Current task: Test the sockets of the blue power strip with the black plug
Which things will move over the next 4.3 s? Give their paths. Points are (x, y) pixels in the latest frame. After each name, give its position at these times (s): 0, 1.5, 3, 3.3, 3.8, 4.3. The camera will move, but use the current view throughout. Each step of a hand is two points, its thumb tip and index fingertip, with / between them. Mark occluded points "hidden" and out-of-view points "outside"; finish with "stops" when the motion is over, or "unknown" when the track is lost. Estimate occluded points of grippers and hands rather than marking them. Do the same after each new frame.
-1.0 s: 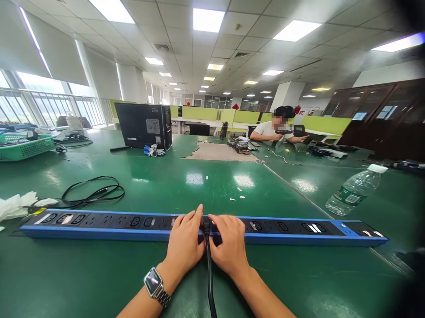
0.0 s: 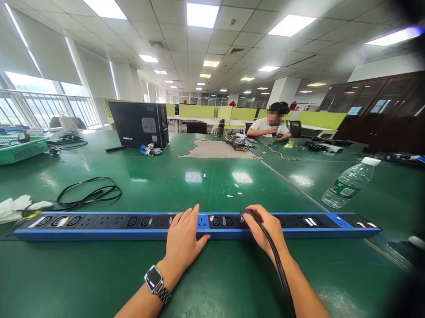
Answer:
black plug with thick cord: (249, 215) (245, 214) (157, 221) (158, 221) (194, 218) (201, 220)
left hand: (204, 233)/(200, 206) (208, 232)/(202, 205) (163, 224)/(163, 214) (163, 223)/(161, 213) (198, 220)/(196, 211) (203, 223)/(203, 214)
right hand: (245, 213)/(244, 213) (236, 216)/(241, 209) (219, 227)/(216, 227) (222, 223)/(220, 225) stops

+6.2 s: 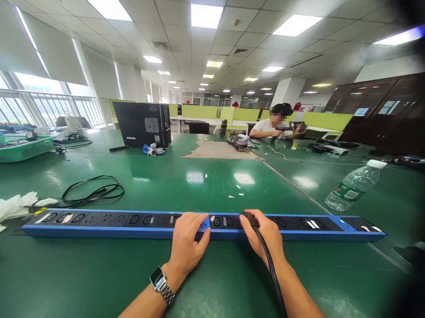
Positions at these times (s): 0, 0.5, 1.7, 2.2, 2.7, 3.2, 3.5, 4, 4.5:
black plug with thick cord: (248, 217) (247, 221) (201, 224) (154, 218) (158, 220) (158, 221) (154, 208) (201, 218) (205, 222)
left hand: (206, 228)/(210, 218) (198, 225)/(200, 216) (198, 224)/(203, 209) (162, 221)/(158, 212) (164, 222)/(163, 213) (163, 223)/(164, 213) (163, 211)/(161, 201) (203, 219)/(203, 210) (203, 225)/(208, 214)
right hand: (244, 215)/(244, 215) (241, 218)/(242, 217) (212, 244)/(212, 224) (221, 232)/(217, 229) (222, 232)/(218, 238) stops

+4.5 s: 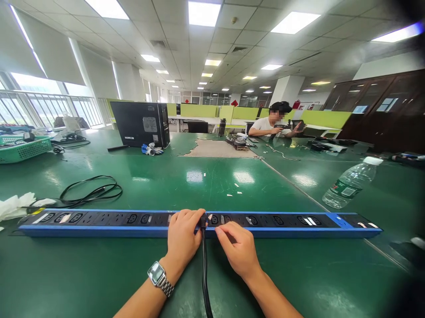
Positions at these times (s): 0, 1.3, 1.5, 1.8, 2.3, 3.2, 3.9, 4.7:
black plug with thick cord: (203, 220) (251, 217) (249, 217) (248, 218) (243, 220) (221, 230) (152, 213) (157, 219)
left hand: (201, 223)/(206, 212) (209, 228)/(213, 218) (208, 227)/(212, 219) (208, 228)/(213, 220) (206, 228)/(211, 223) (214, 237)/(220, 220) (159, 217)/(157, 207) (163, 223)/(161, 209)
right hand: (219, 228)/(216, 236) (241, 214)/(244, 211) (240, 215)/(242, 212) (240, 215)/(242, 213) (235, 219)/(239, 215) (217, 236)/(212, 219) (218, 232)/(215, 220) (219, 231)/(215, 231)

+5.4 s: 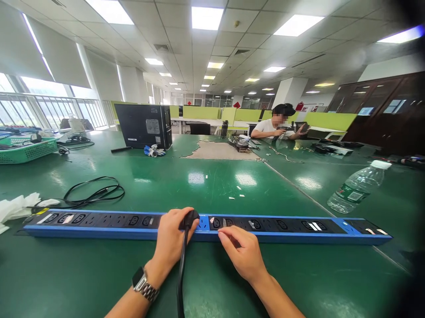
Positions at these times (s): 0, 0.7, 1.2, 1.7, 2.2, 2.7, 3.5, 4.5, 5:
black plug with thick cord: (190, 218) (203, 222) (204, 222) (218, 231) (255, 222) (249, 223) (247, 225) (163, 215) (159, 220)
left hand: (195, 219)/(193, 212) (206, 225)/(206, 217) (199, 225)/(204, 216) (214, 233)/(218, 222) (212, 232)/(215, 220) (211, 232)/(215, 222) (210, 233)/(214, 224) (170, 217)/(165, 208) (163, 223)/(163, 214)
right hand: (222, 233)/(217, 236) (220, 235)/(216, 241) (220, 235)/(217, 240) (213, 242)/(215, 221) (248, 217)/(248, 214) (242, 219)/(242, 215) (237, 221)/(246, 224) (222, 234)/(222, 232) (227, 230)/(224, 237)

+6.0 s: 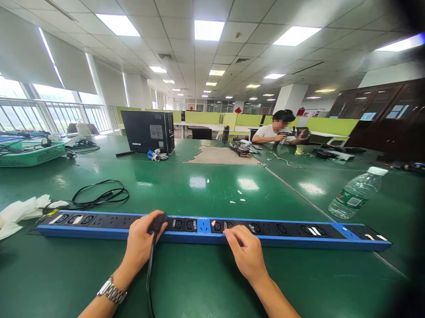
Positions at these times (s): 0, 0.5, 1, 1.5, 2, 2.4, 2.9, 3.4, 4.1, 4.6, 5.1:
black plug with thick cord: (159, 222) (196, 221) (202, 223) (206, 225) (200, 218) (231, 241) (255, 224) (251, 224) (246, 226) (225, 233) (155, 217)
left hand: (165, 221)/(162, 214) (203, 221)/(202, 216) (205, 226)/(205, 217) (202, 229)/(205, 216) (201, 224)/(201, 213) (222, 244)/(225, 228) (214, 237)/(217, 224) (210, 236)/(215, 225) (208, 235)/(211, 226) (217, 244)/(220, 223) (161, 218)/(159, 209)
right hand: (227, 231)/(224, 241) (228, 230)/(223, 240) (227, 230)/(225, 242) (225, 231)/(225, 242) (225, 231)/(225, 242) (224, 237)/(224, 226) (245, 221)/(247, 218) (242, 222)/(243, 219) (237, 225)/(244, 224) (223, 237)/(224, 230) (219, 243)/(215, 234)

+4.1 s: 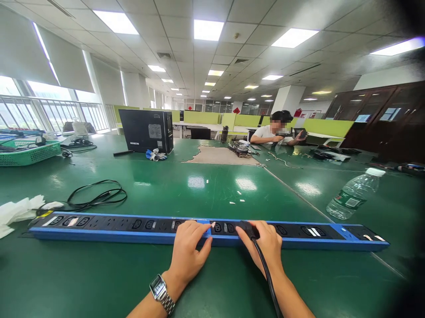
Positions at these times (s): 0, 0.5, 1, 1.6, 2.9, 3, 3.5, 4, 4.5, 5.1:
black plug with thick cord: (247, 228) (226, 235) (154, 218) (161, 226) (200, 224) (201, 223) (205, 227) (205, 227) (217, 230) (260, 229)
left hand: (209, 237)/(212, 228) (218, 246)/(221, 225) (161, 220)/(158, 211) (163, 228)/(167, 219) (200, 227)/(200, 217) (202, 227)/(202, 217) (205, 230)/(209, 219) (203, 231)/(206, 218) (209, 234)/(213, 222) (219, 242)/(221, 226)
right hand: (238, 227)/(245, 226) (224, 240)/(225, 232) (220, 246)/(216, 237) (226, 236)/(223, 237) (227, 233)/(224, 239) (228, 232)/(224, 239) (226, 233)/(223, 240) (224, 234)/(223, 241) (220, 239)/(220, 230) (248, 222)/(251, 225)

